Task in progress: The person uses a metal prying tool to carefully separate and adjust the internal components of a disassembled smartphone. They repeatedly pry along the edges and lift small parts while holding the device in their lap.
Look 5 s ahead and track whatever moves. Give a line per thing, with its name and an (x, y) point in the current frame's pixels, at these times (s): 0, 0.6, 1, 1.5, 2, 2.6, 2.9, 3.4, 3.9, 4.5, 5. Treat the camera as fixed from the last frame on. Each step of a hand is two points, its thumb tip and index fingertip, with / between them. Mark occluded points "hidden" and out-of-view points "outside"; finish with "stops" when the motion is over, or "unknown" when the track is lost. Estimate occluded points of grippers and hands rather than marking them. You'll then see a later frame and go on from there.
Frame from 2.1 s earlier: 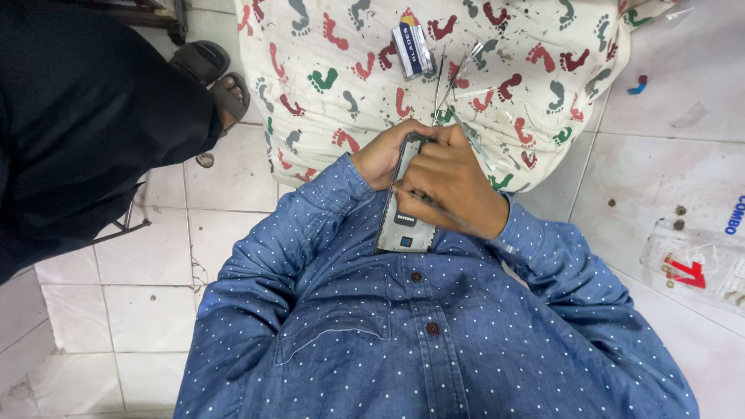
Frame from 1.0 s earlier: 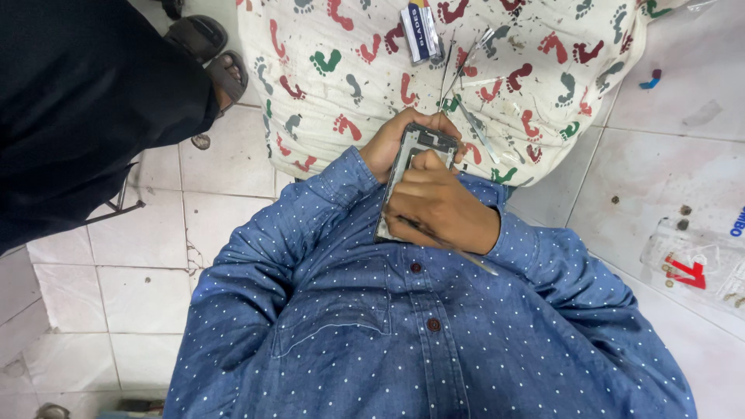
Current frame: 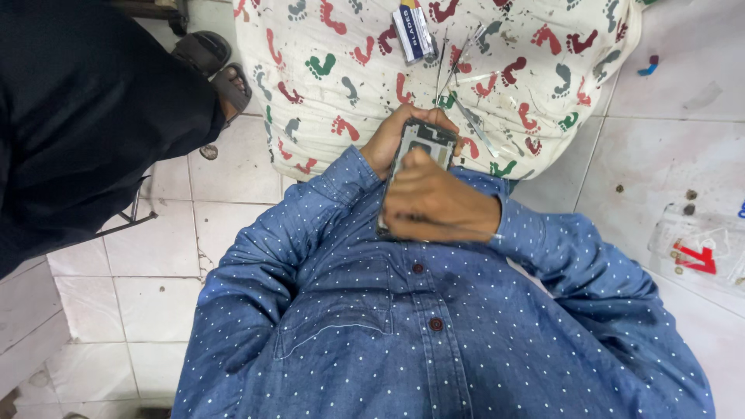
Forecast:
disassembled Samsung smartphone: (418, 179) (419, 178) (414, 190) (416, 181) (417, 184) (416, 183) (416, 190) (421, 177) (416, 177) (419, 134) (443, 86)
metal scalpel prying tool: (440, 227) (438, 222) (452, 183) (438, 220) (439, 224) (438, 218) (448, 198) (438, 232) (437, 223) (541, 208) (538, 249)
left hand: (420, 111)/(448, 136) (421, 109)/(451, 136) (419, 115)/(444, 134) (422, 111)/(452, 136) (424, 113)/(452, 138) (426, 113)/(454, 137) (423, 112)/(445, 132) (427, 113)/(455, 136) (423, 105)/(451, 126) outside/(450, 11) outside
right hand: (390, 222)/(404, 222) (394, 220)/(406, 220) (394, 191)/(406, 193) (392, 218)/(404, 219) (393, 206)/(404, 208) (393, 207)/(402, 208) (396, 187)/(406, 190) (391, 228)/(398, 228) (392, 222)/(397, 217) (493, 157)/(492, 147) (486, 174)/(492, 163)

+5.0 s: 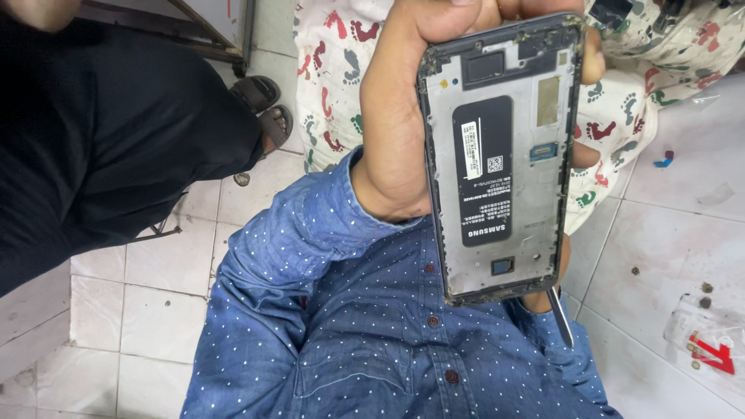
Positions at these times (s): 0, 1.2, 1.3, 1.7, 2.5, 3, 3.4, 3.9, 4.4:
disassembled Samsung smartphone: (501, 161) (445, 109) (445, 115) (439, 175) (435, 187) (487, 209) (457, 223) (453, 237) (450, 247)
metal scalpel prying tool: (555, 308) (513, 251) (514, 251) (502, 253) (542, 243) (539, 206) (564, 267) (536, 266) (543, 258)
left hand: (447, 8)/(551, 38) (348, 52)/(420, 28) (354, 64)/(417, 38) (371, 177)/(410, 90) (353, 225)/(340, 154) (454, 154)/(513, 154) (431, 158)/(491, 170) (431, 186)/(478, 189) (437, 195)/(480, 206)
right hand: (510, 228)/(517, 218) (456, 225)/(480, 213) (455, 221)/(476, 215) (457, 231)/(474, 224) (530, 218)/(495, 190) (501, 177)/(505, 164) (549, 234)/(542, 190) (496, 234)/(509, 226) (506, 234)/(506, 225)

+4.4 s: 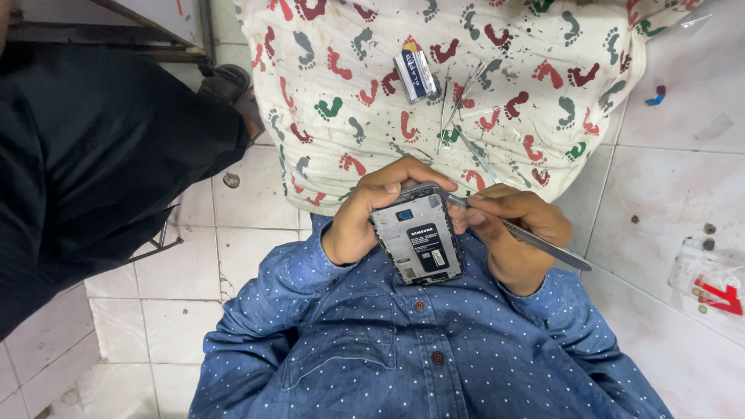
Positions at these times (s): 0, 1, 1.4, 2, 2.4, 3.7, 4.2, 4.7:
metal scalpel prying tool: (517, 232) (520, 214) (503, 234) (502, 229) (516, 219) (529, 196) (521, 201) (478, 216)
left hand: (392, 184)/(446, 186) (398, 190)/(451, 190) (393, 183)/(444, 174) (389, 187)/(440, 182) (394, 192)/(442, 190) (399, 187)/(447, 190) (420, 187)/(420, 171) (414, 194)/(427, 172)
right hand: (476, 212)/(477, 202) (469, 208)/(465, 199) (463, 215)/(467, 203) (472, 213)/(471, 203) (468, 206)/(468, 201) (468, 202)/(467, 187) (498, 198)/(475, 172) (439, 206)/(441, 187)

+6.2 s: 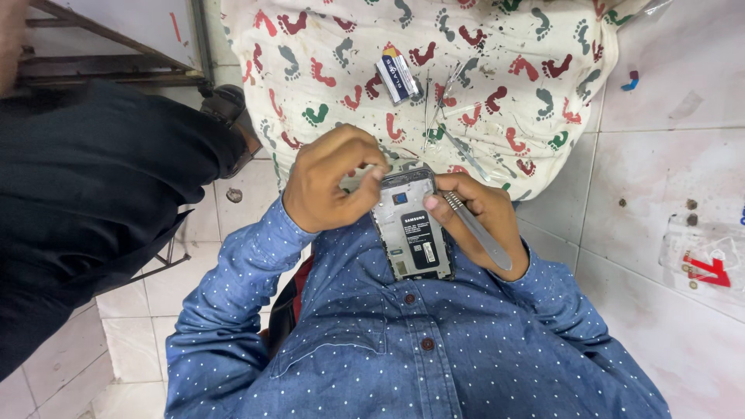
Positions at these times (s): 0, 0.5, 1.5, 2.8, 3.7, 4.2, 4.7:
metal scalpel prying tool: (463, 215) (461, 217) (464, 211) (449, 211) (466, 209) (459, 209) (455, 212)
left hand: (372, 176)/(375, 165) (405, 191)/(405, 163) (376, 189)/(378, 161) (401, 192)/(400, 179) (392, 183)/(415, 165) (407, 186)/(415, 162) (401, 176)/(401, 156)

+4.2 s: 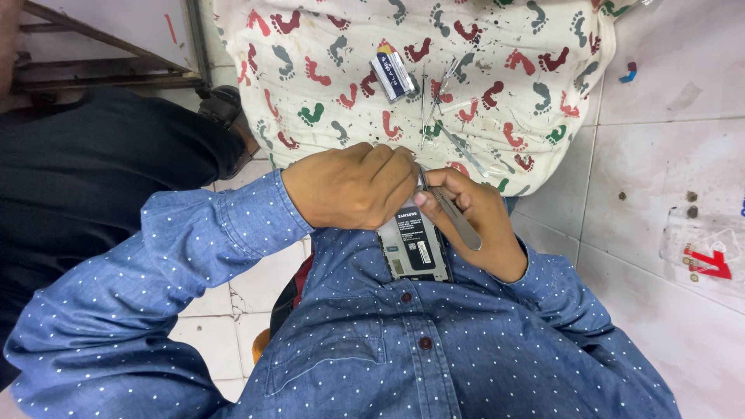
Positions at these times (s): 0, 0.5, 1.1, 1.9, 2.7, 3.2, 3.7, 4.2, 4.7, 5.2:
disassembled Samsung smartphone: (411, 228) (407, 227) (405, 228) (397, 224) (382, 216) stops
metal scalpel prying tool: (448, 207) (445, 210) (447, 212) (451, 213) (483, 209) (464, 227) (463, 225) (462, 211) (452, 205) (450, 205)
left hand: (395, 185)/(402, 161) (389, 176)/(388, 155) (387, 177)/(390, 153) (330, 151)/(322, 159) (338, 163)/(403, 143) (325, 182)/(402, 164) (326, 183)/(397, 173) (337, 185)/(399, 175) (328, 187)/(390, 168) (335, 180)/(396, 167)
right hand: (419, 197)/(418, 188) (415, 199)/(416, 194) (413, 200)/(411, 195) (418, 200)/(413, 190) (464, 202)/(468, 169) (435, 205)/(423, 184) (434, 205)/(417, 186) (429, 195)/(411, 191) (422, 191)/(405, 182) (416, 192)/(402, 186)

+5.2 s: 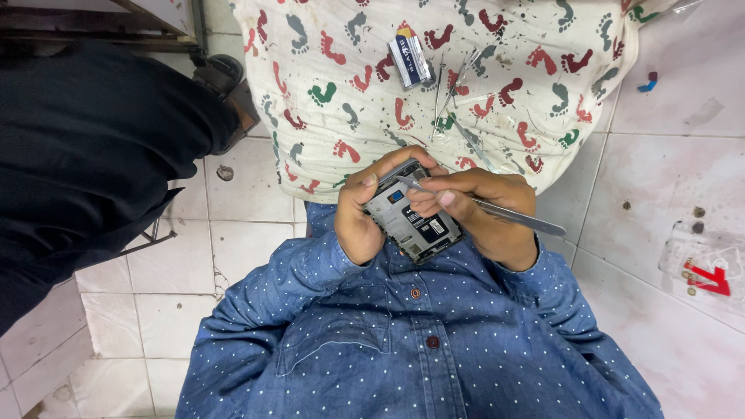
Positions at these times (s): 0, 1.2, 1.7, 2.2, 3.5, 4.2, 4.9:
disassembled Samsung smartphone: (412, 213) (414, 209) (417, 221) (433, 212) (416, 208) (453, 207) (439, 208)
metal scalpel prying tool: (482, 206) (486, 202) (491, 176) (520, 178) (495, 167) (527, 183) (510, 181)
left hand: (365, 173)/(427, 162) (377, 166)/(437, 157) (398, 164)/(452, 151) (438, 165)/(441, 146) (411, 163)/(413, 151) (453, 154)/(446, 150) (431, 166)/(424, 153)
right hand: (448, 190)/(431, 182) (454, 185)/(434, 177) (470, 168)/(447, 165) (491, 157)/(482, 132) (458, 159)/(452, 147) (501, 175)/(494, 173) (478, 176)/(473, 175)

